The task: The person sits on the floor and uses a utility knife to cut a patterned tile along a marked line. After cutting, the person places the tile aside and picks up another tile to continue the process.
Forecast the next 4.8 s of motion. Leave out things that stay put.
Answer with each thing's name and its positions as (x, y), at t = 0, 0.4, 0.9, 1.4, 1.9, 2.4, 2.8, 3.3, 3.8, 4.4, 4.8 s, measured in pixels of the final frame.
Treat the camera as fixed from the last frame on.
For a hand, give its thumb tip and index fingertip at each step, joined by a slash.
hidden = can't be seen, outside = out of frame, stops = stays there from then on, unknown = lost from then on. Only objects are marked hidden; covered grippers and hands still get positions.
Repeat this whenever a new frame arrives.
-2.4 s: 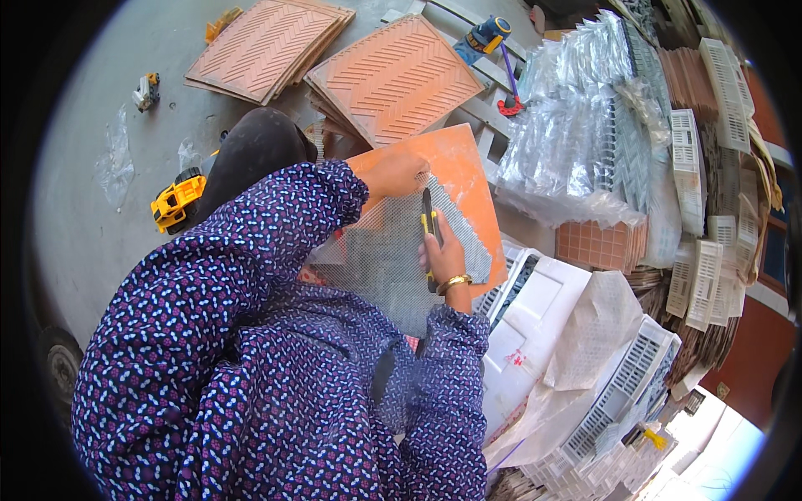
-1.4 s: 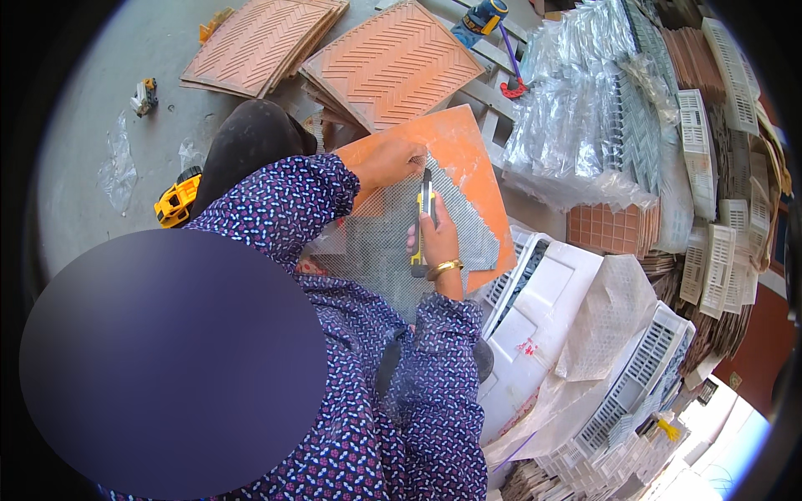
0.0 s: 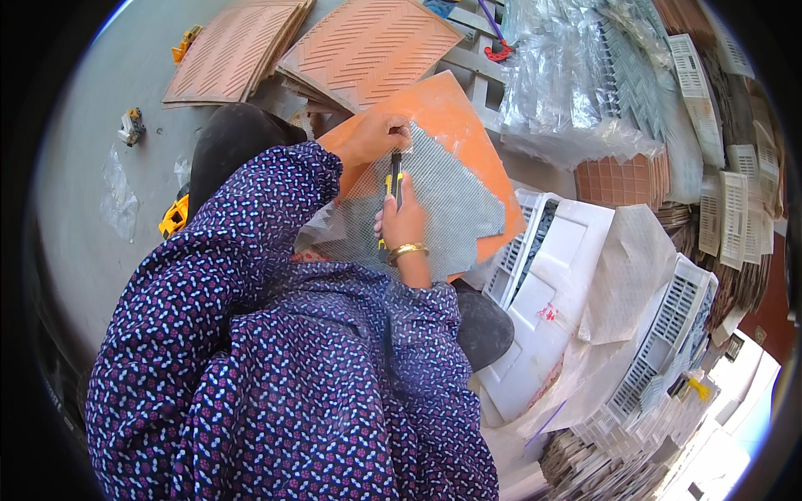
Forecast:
yellow and black utility knife: (391, 200) (357, 205) (399, 208) (394, 178) (393, 187) (398, 202) (401, 214) (409, 218) (394, 217) (373, 218) (364, 221)
left hand: (405, 143)/(405, 141) (407, 132)/(406, 129) (365, 149)/(369, 136) (379, 159)/(377, 158) (381, 160)/(379, 164) (384, 156)/(380, 159) (385, 159)/(383, 158) (384, 179)/(383, 172) (382, 177)/(380, 170) (385, 175)/(384, 172) (387, 172)/(384, 170)
right hand: (390, 197)/(404, 173) (359, 203)/(371, 175) (394, 212)/(409, 185) (395, 193)/(404, 162) (394, 205)/(403, 174) (399, 220)/(408, 188) (402, 228)/(410, 196) (407, 218)/(406, 193) (392, 224)/(401, 198) (370, 226)/(385, 201) (360, 227)/(376, 203)

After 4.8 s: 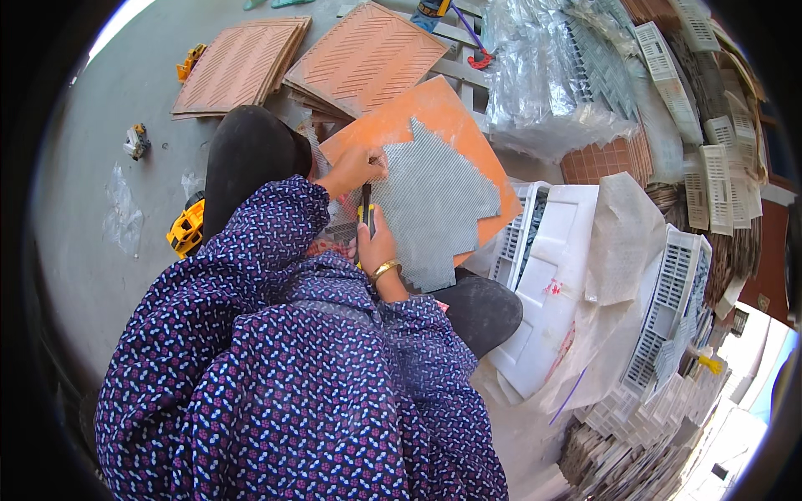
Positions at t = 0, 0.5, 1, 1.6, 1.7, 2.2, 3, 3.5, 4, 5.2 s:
yellow and black utility knife: (365, 220) (365, 219) (367, 228) (418, 219) (421, 215) (406, 156) (406, 155) (397, 167) (393, 187) (364, 182)
grey-green herringbone mosaic tile sheet: (424, 200) (424, 201) (422, 202) (424, 193) (426, 190) (442, 188) stops
left hand: (383, 173)/(381, 171) (384, 171)/(381, 169) (361, 134)/(358, 130) (354, 185)/(351, 179) (366, 159)/(364, 156) (398, 137)/(390, 135) (404, 136)/(396, 137) (406, 135)/(397, 138) (404, 135)/(397, 135) (382, 130)/(381, 128)
right hand: (361, 227)/(375, 204) (360, 226)/(373, 204) (363, 238)/(374, 212) (414, 220)/(429, 198) (417, 217)/(434, 195) (405, 171)/(420, 144) (403, 172)/(418, 151) (395, 186)/(413, 162) (392, 203)/(408, 175) (362, 184)/(382, 163)

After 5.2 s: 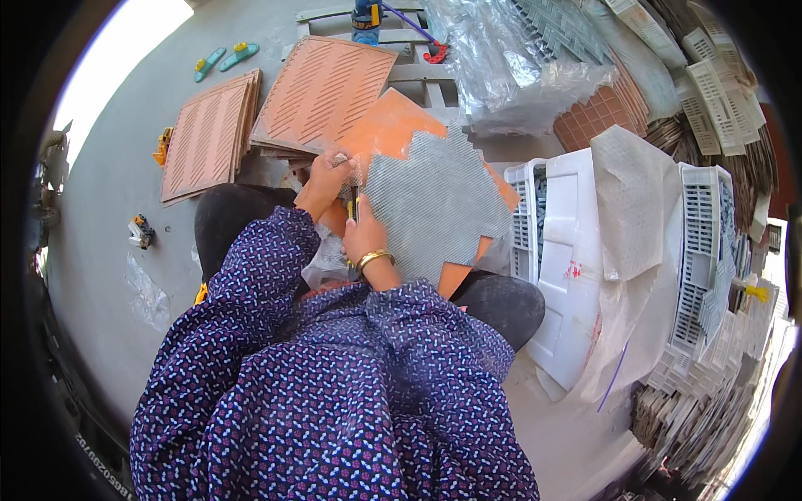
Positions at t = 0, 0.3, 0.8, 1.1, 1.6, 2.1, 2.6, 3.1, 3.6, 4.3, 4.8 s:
yellow and black utility knife: (352, 215) (345, 208) (343, 207) (325, 231) (411, 227) (630, 317) (616, 341) stops
grey-green herringbone mosaic tile sheet: (431, 203) (430, 203) (431, 205) (426, 202) (426, 202) (426, 202) (418, 200) (423, 200) (479, 188) (403, 200) (407, 209)
left hand: (353, 162)/(352, 160) (348, 157)/(347, 154) (354, 159)/(352, 157) (341, 142)/(341, 142) (312, 221)/(310, 213) (343, 242)/(340, 239) (384, 277)/(419, 232) (393, 267)/(412, 245) (460, 185)/(460, 174) (349, 148)/(350, 153) (317, 150)/(313, 139)
right hand: (352, 217)/(366, 192) (344, 218)/(359, 192) (341, 213)/(356, 186) (331, 235)/(335, 207) (404, 229)/(415, 207) (613, 318)/(640, 303) (511, 271)/(525, 252) (451, 244)/(472, 229) (490, 230)/(493, 220) (459, 223)/(462, 223) (484, 251)/(494, 245)

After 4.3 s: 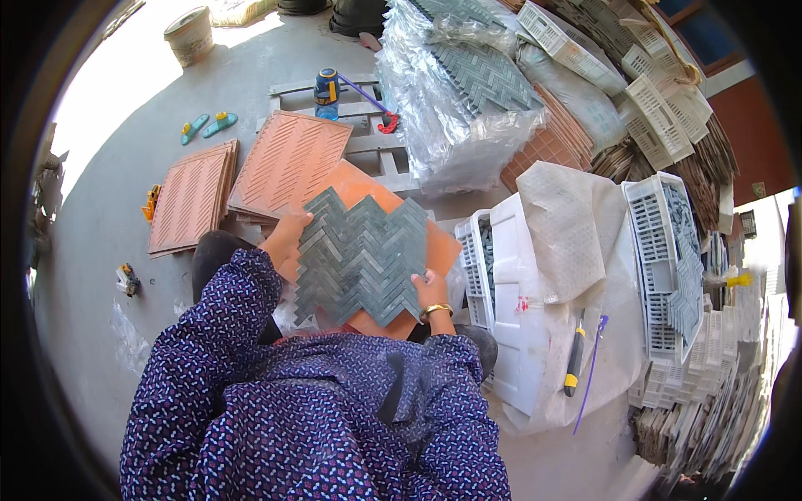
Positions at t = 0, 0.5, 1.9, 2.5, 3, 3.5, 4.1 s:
clear plastic sheet: (451, 286) (450, 294) (413, 250) (389, 245) (383, 244) (488, 106) (478, 111)
left hand: (314, 212)/(316, 217) (287, 213)/(284, 203) (372, 192)/(381, 197) (341, 202)/(344, 201) (352, 200)/(350, 218) (446, 68)/(452, 84) (478, 103)/(487, 83)
right hand: (418, 277)/(421, 277) (448, 303)/(458, 298) (446, 291)/(458, 285) (444, 221)/(448, 215) (436, 198)/(439, 194) (537, 56)/(554, 37) (493, 92)/(494, 83)

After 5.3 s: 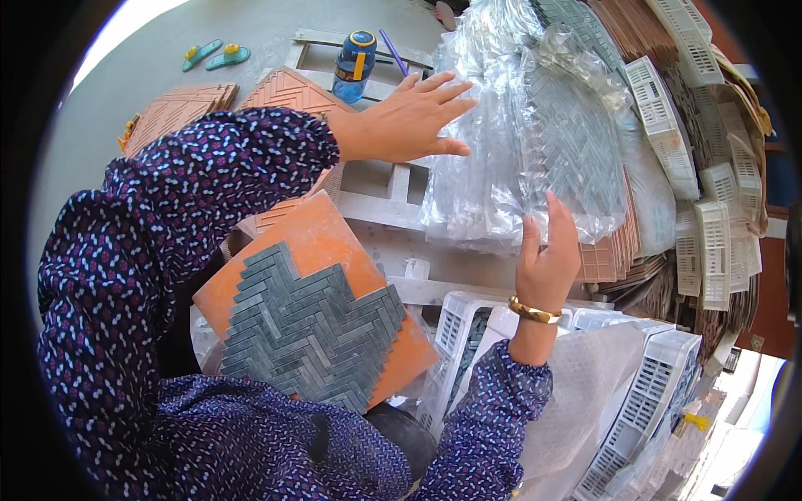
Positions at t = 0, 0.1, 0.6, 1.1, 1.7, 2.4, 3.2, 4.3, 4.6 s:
grey-green herringbone mosaic tile sheet: (311, 332) (311, 332) (329, 323) (315, 327) (326, 327) (607, 163) (584, 147) (580, 131) (584, 132)
left hand: (467, 157)/(475, 104) (371, 178)/(377, 124) (268, 338)/(256, 291) (265, 305)/(270, 295) (261, 314)/(271, 283) (559, 144)/(548, 126) (266, 277)/(271, 266) (275, 298)/(285, 280) (276, 298)/(286, 280)
right hand: (530, 227)/(552, 203) (467, 286)/(485, 261) (353, 370)/(397, 363) (368, 385)/(385, 359) (373, 392)/(388, 369) (636, 214)/(634, 208) (550, 191)/(581, 178) (543, 169)/(570, 155) (547, 183)/(573, 159)

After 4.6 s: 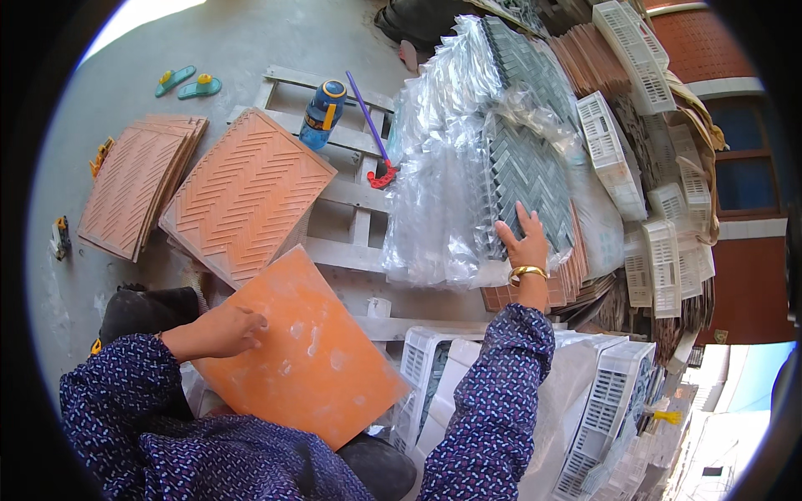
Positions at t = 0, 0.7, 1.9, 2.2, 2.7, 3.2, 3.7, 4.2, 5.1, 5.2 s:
orange herringbone mold tray: (248, 197) (248, 197) (270, 192) (254, 197) (244, 188) (133, 145) (127, 188) stops
grey-green herringbone mosaic tile sheet: hidden hidden hidden hidden (223, 206) (223, 206) (223, 206) (232, 203) (242, 197) (244, 196)
left hand: (255, 346)/(263, 328) (254, 332)/(259, 318) (244, 255)/(243, 254) (234, 246)/(238, 260) (245, 226)/(248, 224) (124, 177)/(127, 173) (137, 209)/(134, 201) (243, 263)/(240, 247) (220, 222)/(231, 230) (223, 221)/(231, 227)
right hand: (494, 226)/(518, 202) (501, 233)/(516, 206) (321, 390)/(352, 379) (321, 394)/(350, 381) (322, 392)/(351, 380) (323, 390)/(348, 376) (327, 394)/(353, 380) (322, 394)/(349, 380) stops

